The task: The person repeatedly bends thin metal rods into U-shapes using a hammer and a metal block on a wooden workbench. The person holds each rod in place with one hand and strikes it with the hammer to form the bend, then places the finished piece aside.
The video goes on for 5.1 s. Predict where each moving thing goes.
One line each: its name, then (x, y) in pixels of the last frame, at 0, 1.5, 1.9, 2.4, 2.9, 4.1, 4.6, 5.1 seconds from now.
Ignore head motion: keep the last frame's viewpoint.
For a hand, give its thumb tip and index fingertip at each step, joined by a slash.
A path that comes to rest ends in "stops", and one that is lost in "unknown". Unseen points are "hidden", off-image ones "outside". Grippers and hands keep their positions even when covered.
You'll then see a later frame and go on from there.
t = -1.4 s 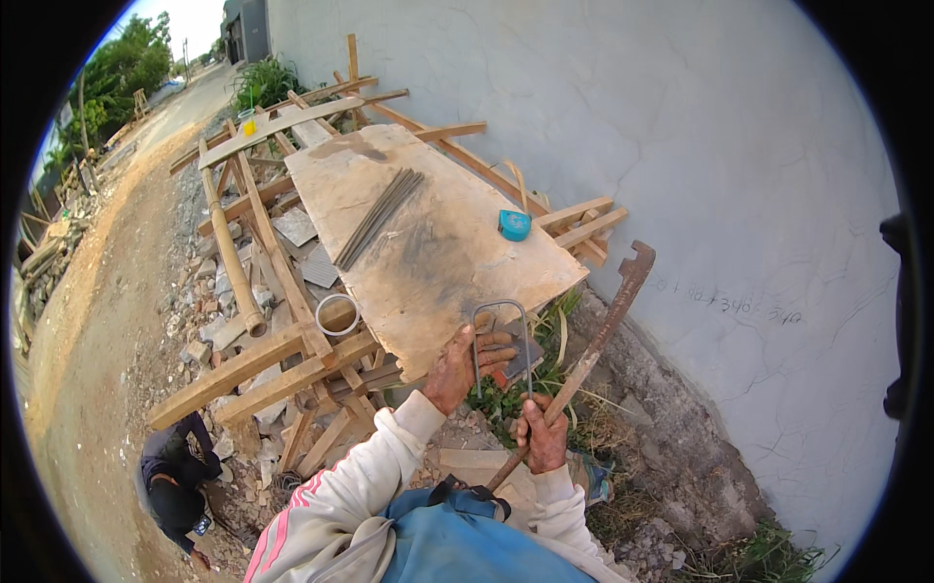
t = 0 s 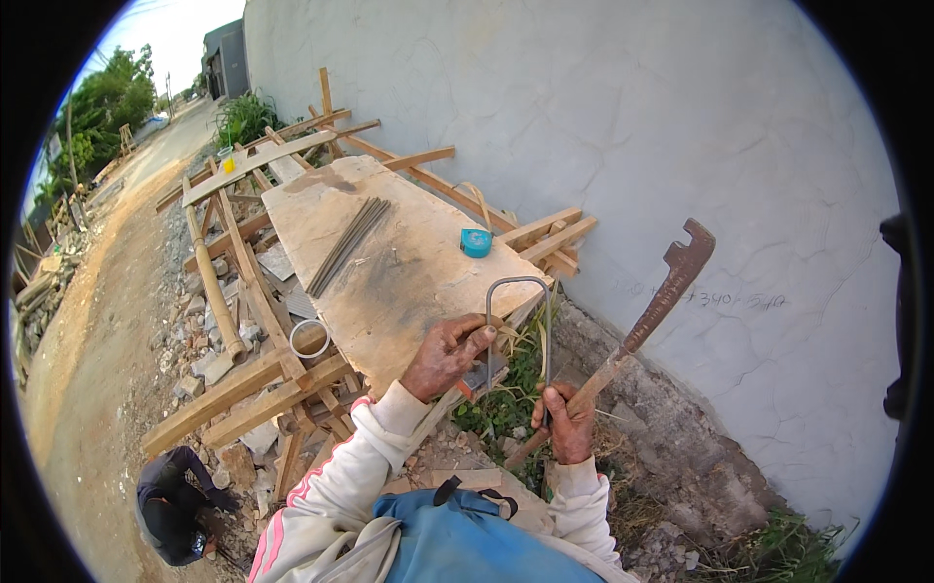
bent thin metal rod: (520, 280) (465, 346) (465, 345) (466, 344) (466, 345) (465, 344) (467, 343) (472, 346)
long rusty notched bending bar: (613, 364) (515, 371) (518, 369) (522, 374) (573, 427) (596, 410) (598, 409) (565, 469)
left hand: (491, 330)/(500, 329) (439, 352)/(439, 346) (440, 354)/(441, 345) stops
right hand: (550, 390)/(540, 390) (497, 402)/(497, 410) (498, 403)/(498, 409) (508, 403)/(513, 413) (589, 452)/(603, 453) (610, 418)/(619, 419) (613, 417)/(624, 418) (571, 488)/(589, 497)

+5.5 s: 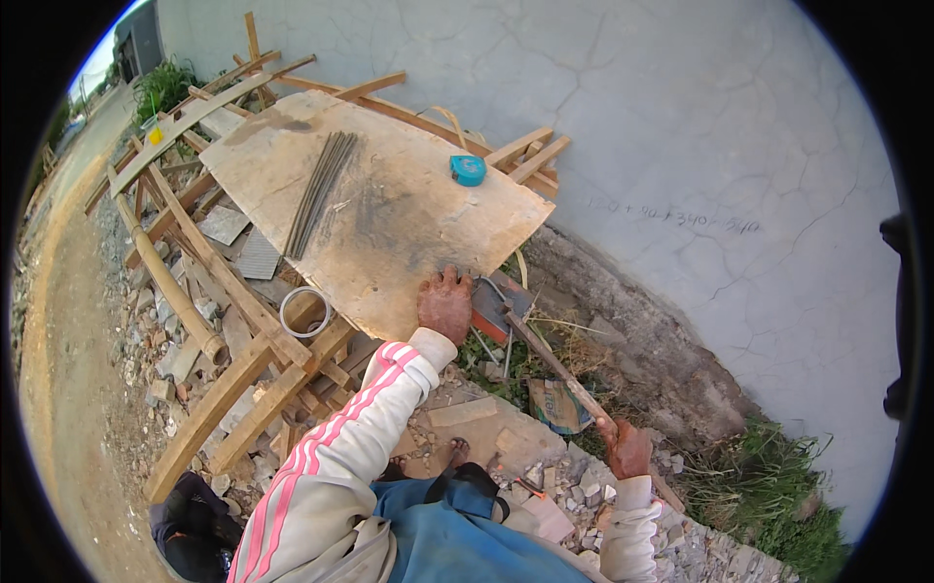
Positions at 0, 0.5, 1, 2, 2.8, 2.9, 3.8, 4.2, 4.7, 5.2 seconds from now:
bent thin metal rod: (487, 281) (491, 282) (488, 280) (488, 280) (489, 280) (489, 280) (489, 280) (489, 280) (494, 280) (500, 300)
long rusty notched bending bar: (591, 405) (564, 442) (572, 434) (542, 450) (553, 461) (550, 467) (511, 465) (525, 458) (525, 431) (550, 359)
left hand: (462, 292)/(461, 284) (477, 302)/(466, 288) (496, 364)/(483, 333) (484, 356)/(483, 334) (485, 354)/(484, 332) (485, 354)/(484, 335) (475, 343)/(479, 334) (474, 340)/(479, 326) (473, 296)/(470, 282) (463, 289)/(465, 289)
right hand: (600, 418)/(612, 428) (563, 451)/(578, 467) (571, 449)/(584, 467) (538, 458)/(546, 482) (567, 522)/(558, 545) (558, 529)/(555, 555) (500, 537)/(492, 565) (507, 541)/(509, 568) (506, 469)/(514, 484) (524, 375)/(521, 392)

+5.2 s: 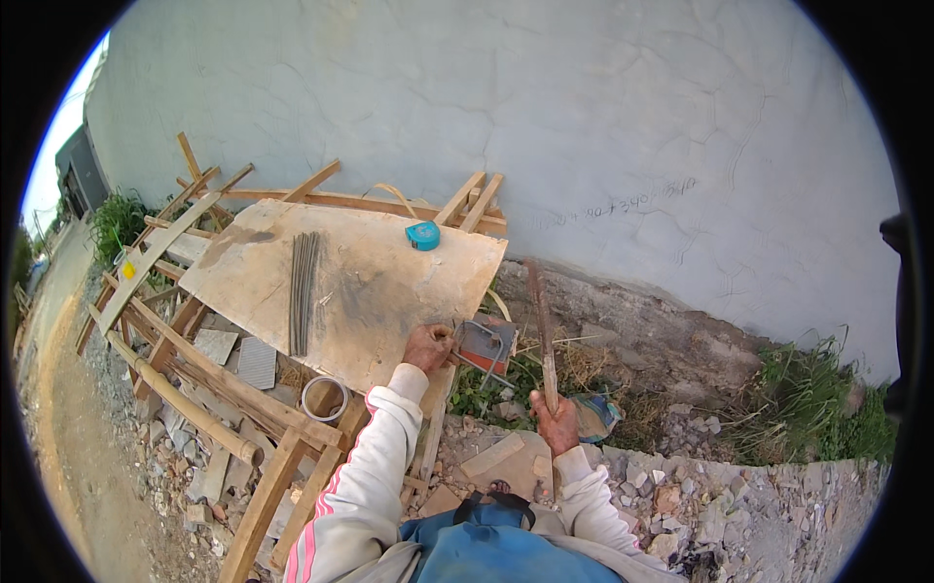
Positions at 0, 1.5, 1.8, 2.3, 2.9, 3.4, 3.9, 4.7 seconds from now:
bent thin metal rod: (489, 338) (467, 340) (467, 334) (466, 338) (467, 336) (470, 336) stops
long rusty notched bending bar: (549, 372) (518, 318) (514, 319) (498, 332) (499, 326) (523, 324) (578, 354) (592, 330)
left hand: (453, 340)/(455, 339) (442, 358)/(439, 355) (441, 360)/(437, 355) (444, 359)/(438, 358) (447, 358)/(444, 342) (452, 355)/(451, 337) stops
right hand: (532, 393)/(534, 410) (503, 325)/(502, 326) (506, 333)/(506, 328) (497, 353)/(504, 359) (496, 351)/(503, 356) (524, 348)/(532, 352) (602, 372)/(613, 373) (602, 337)/(610, 331)

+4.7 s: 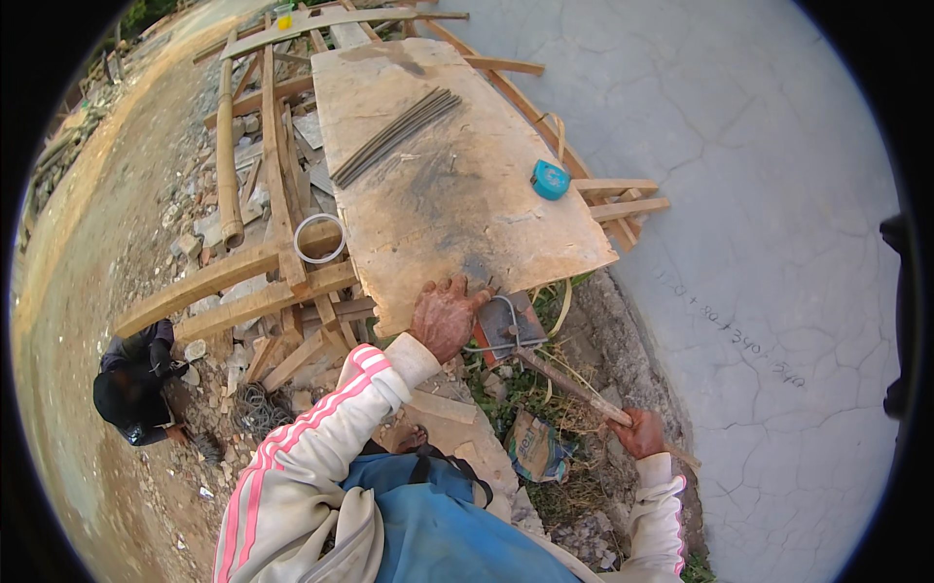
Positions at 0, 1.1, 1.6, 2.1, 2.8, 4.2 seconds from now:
bent thin metal rod: (506, 308) (507, 308) (509, 310) (515, 312) (524, 320) (522, 320)
long rusty notched bending bar: (606, 408) (608, 408) (567, 453) (544, 471) (485, 491) (440, 494)
right hand: (607, 423)/(617, 425) (613, 416)/(621, 421) (564, 464)/(573, 471) (540, 475)/(542, 500) (468, 515)/(469, 529) (381, 548)/(370, 570)

